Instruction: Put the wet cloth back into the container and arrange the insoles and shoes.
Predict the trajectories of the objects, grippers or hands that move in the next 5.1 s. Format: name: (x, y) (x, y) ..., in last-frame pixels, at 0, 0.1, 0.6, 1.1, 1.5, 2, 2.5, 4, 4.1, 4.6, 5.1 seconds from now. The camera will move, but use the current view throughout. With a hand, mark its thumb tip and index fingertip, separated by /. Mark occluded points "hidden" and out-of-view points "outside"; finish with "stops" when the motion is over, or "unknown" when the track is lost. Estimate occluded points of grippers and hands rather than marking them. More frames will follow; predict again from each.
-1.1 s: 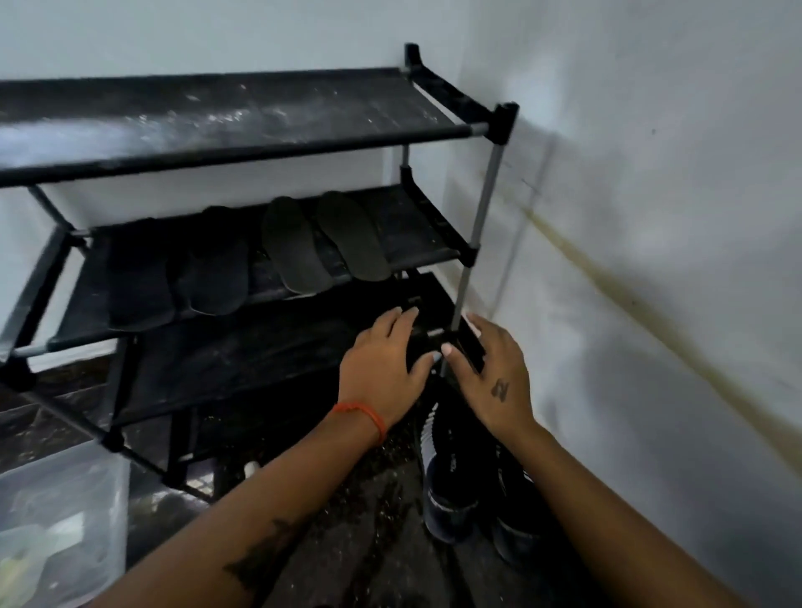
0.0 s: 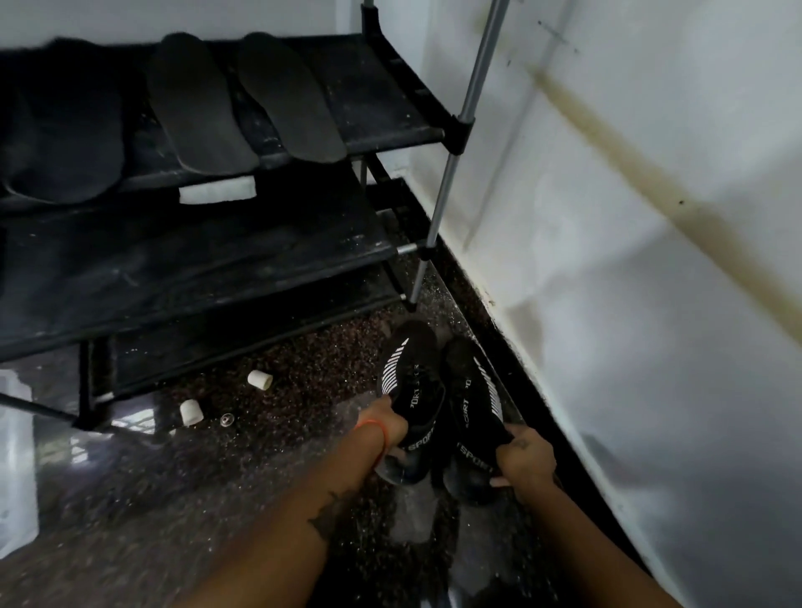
black sport shoe: (410, 401) (406, 410) (362, 398) hidden hidden outside outside hidden hidden hidden hidden
black sport shoe: (474, 420) (471, 429) (497, 413) hidden hidden outside outside outside outside hidden hidden
left hand: (408, 425)/(405, 406) (389, 424)/(396, 406) (318, 392)/(332, 401) unknown
right hand: (508, 452)/(498, 428) (507, 454)/(499, 433) (560, 424)/(523, 393) unknown

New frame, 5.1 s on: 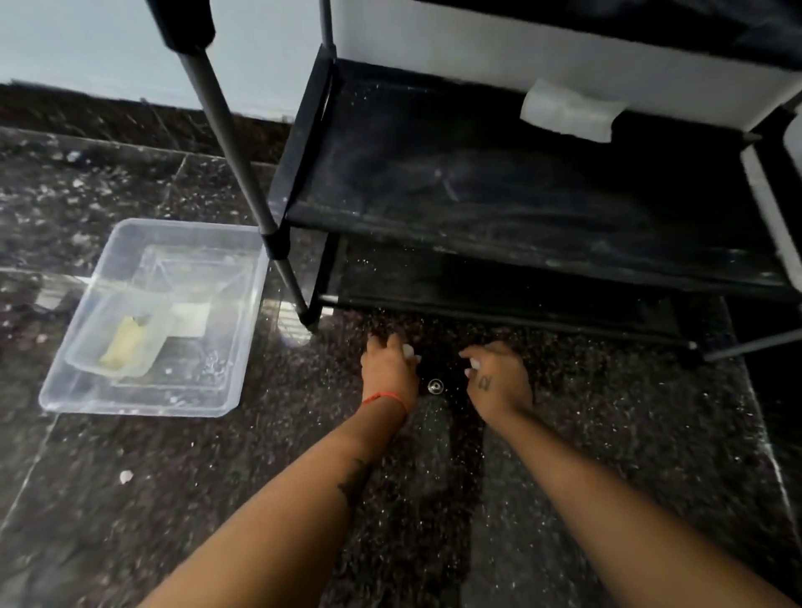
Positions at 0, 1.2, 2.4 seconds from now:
small white plastic cap: (407, 352) (192, 320) (182, 326)
small white plastic cap: (474, 366) (210, 313) (220, 320)
left hand: (412, 354)/(395, 341) (191, 321)/(190, 309) (348, 385)/(334, 351)
right hand: (471, 366)/(461, 348) (216, 306)/(208, 292) (424, 395)/(416, 374)

